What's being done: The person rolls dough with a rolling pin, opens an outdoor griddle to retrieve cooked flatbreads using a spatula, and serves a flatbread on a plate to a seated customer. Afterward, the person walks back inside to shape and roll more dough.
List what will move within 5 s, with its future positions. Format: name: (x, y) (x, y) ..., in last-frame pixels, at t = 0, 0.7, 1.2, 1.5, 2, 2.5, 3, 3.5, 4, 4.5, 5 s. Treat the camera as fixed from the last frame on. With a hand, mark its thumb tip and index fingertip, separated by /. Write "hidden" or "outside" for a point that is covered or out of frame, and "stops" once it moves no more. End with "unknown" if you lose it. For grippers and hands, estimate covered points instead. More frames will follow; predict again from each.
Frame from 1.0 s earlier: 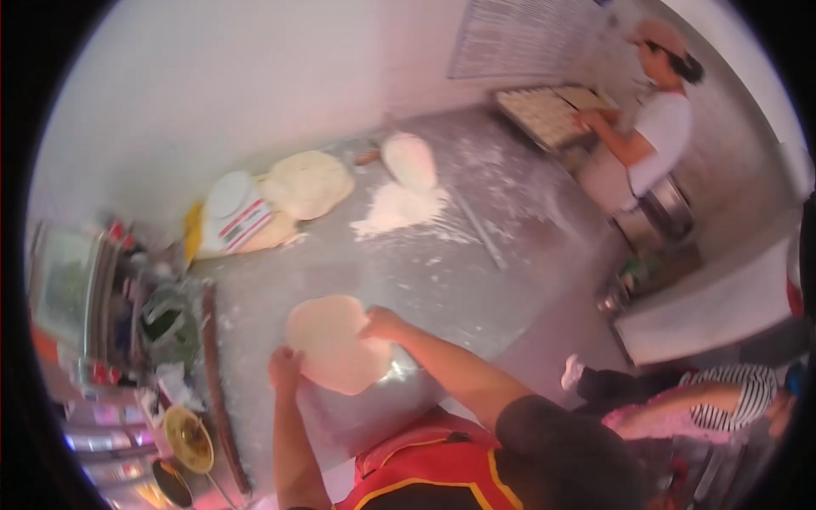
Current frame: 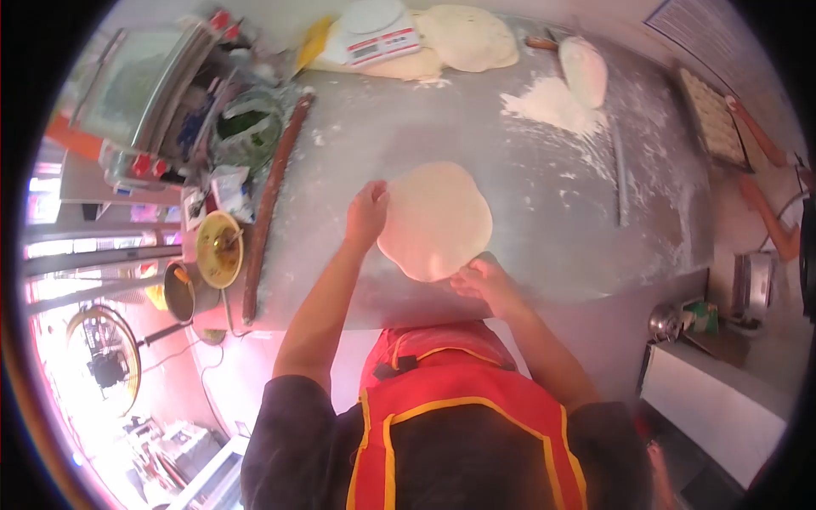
long dark wooden rolling pin: (269, 198) (257, 212) (302, 238) (387, 293) (351, 272) (352, 255) (400, 283) (448, 230) (421, 235) (389, 262) (312, 222)
flat round dough sheet: (433, 221) (405, 207) stops
left hand: (394, 202)/(386, 193) (272, 278)/(250, 269) (301, 308)/(294, 305) (365, 350)/(353, 341) (328, 339)/(314, 321) (323, 336)/(309, 317) (353, 344)/(343, 333) (431, 215)/(419, 183) (400, 215)/(384, 186) (351, 267)/(341, 241) (293, 288)/(282, 289)
right hand: (470, 266)/(468, 259) (407, 236)/(409, 199) (417, 232)/(420, 194) (429, 241)/(418, 212) (378, 225)/(363, 200) (370, 214)/(356, 188) (455, 239)/(440, 215) (519, 298)/(528, 277) (499, 312)/(500, 284) (474, 315)/(470, 292) (471, 187)/(473, 153)

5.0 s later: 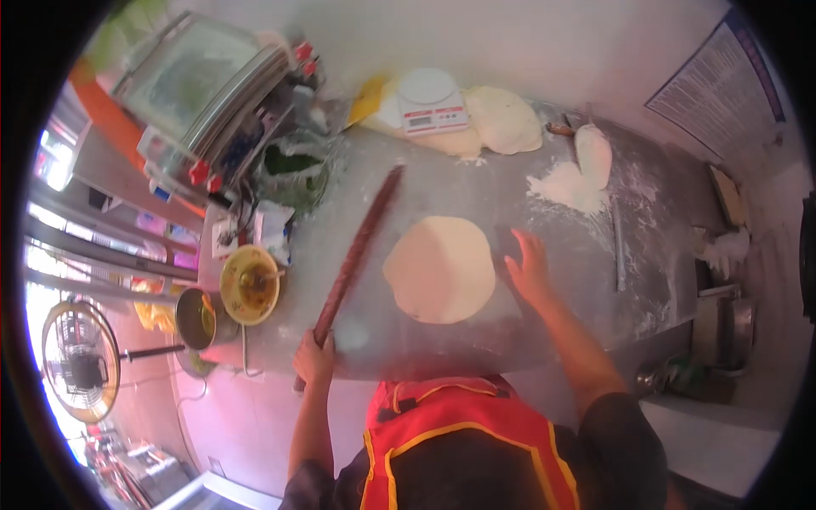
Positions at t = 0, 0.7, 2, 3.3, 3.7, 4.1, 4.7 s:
long dark wooden rolling pin: (347, 274) (310, 259) stops
flat round dough sheet with green flecks: (504, 120) (504, 120) (503, 108) (435, 268) (437, 262) (391, 319) outside
left hand: (329, 336)/(316, 335) (429, 272)/(424, 251) (491, 122)/(492, 122) (453, 287)/(433, 266) (436, 278)/(414, 269) (390, 325)/(385, 303) outside/(280, 509)
right hand: (510, 258)/(516, 230) (532, 127)/(533, 131) (517, 118)/(514, 113) (469, 238)/(474, 227) (460, 238)/(460, 228) (423, 382)/(413, 372) outside

